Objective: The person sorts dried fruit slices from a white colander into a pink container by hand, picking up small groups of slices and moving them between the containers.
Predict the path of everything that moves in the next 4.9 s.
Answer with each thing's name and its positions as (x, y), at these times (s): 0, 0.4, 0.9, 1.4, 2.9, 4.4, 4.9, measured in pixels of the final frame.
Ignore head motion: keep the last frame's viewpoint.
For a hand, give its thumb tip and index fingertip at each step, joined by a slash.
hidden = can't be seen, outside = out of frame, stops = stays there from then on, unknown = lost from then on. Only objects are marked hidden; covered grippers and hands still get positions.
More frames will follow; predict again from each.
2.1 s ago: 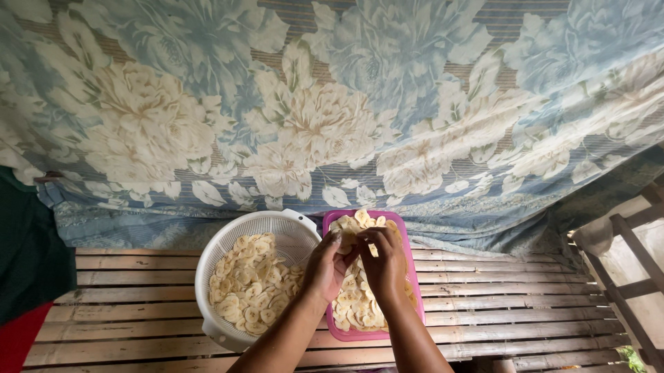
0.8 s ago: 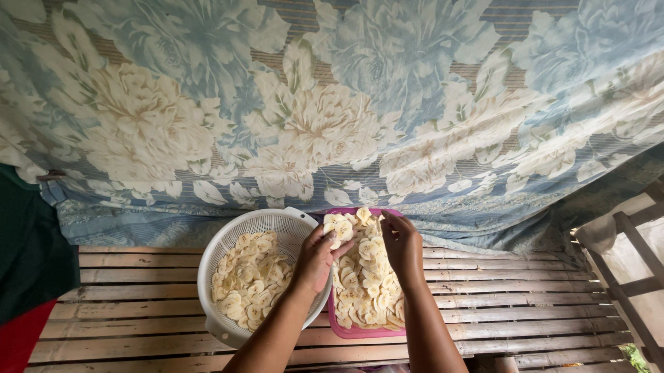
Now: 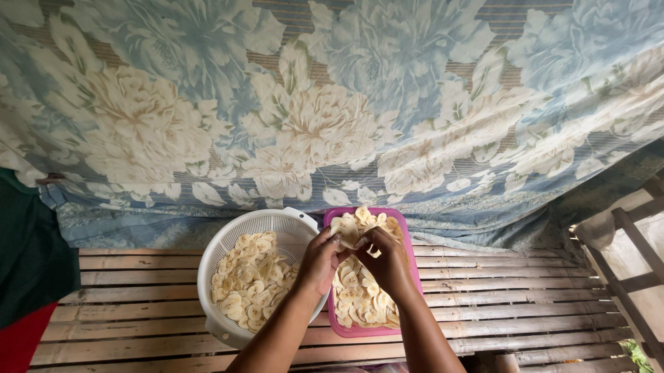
clump of pale banana slices: (345, 231) (341, 229) (344, 232) (344, 229) (352, 222) (371, 211) (359, 209)
left hand: (339, 239)/(348, 230) (337, 237)/(344, 226) (344, 246)/(349, 229) (345, 241)/(352, 232) (350, 226)/(352, 220) (374, 216)/(370, 214) (356, 209)/(355, 207)
right hand: (355, 251)/(361, 246) (368, 235)/(367, 228) (349, 248)/(353, 241) (356, 242)/(352, 228) (370, 219)/(367, 215) (381, 214)/(378, 207) (398, 201)/(399, 195)

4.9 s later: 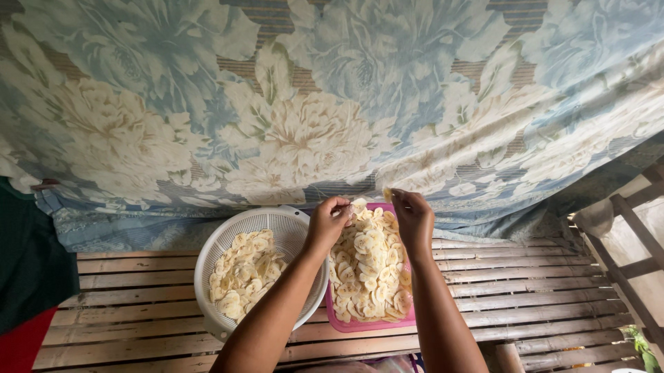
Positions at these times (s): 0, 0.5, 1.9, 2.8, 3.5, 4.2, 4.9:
left hand: (352, 208)/(351, 206) (360, 207)/(364, 206) (279, 250)/(277, 246) (350, 244)/(356, 237) (353, 221)/(360, 222) (362, 230)/(371, 225) (363, 227)/(367, 219)
right hand: (395, 199)/(396, 193) (393, 211)/(391, 206) (352, 240)/(352, 236) (361, 221)/(359, 221) (389, 207)/(391, 205) (369, 226)/(368, 215) (389, 232)/(391, 219)

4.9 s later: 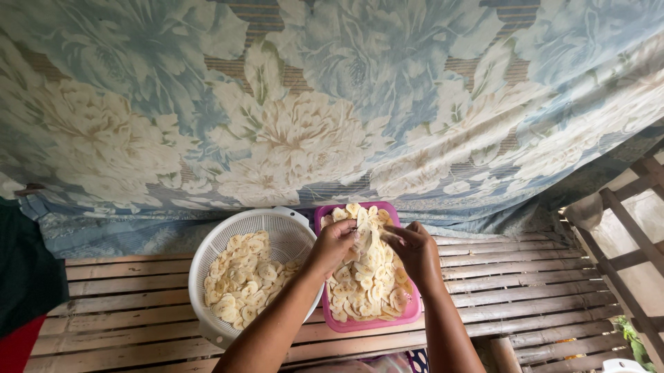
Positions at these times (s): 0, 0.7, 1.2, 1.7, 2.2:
left hand: (357, 233)/(360, 223) (363, 240)/(369, 229) (353, 239)/(364, 226) (349, 238)/(350, 208) (353, 242)/(350, 203)
right hand: (384, 239)/(386, 225) (390, 221)/(387, 216) (368, 235)/(370, 232) (367, 242)/(368, 231) (355, 238)/(363, 224)

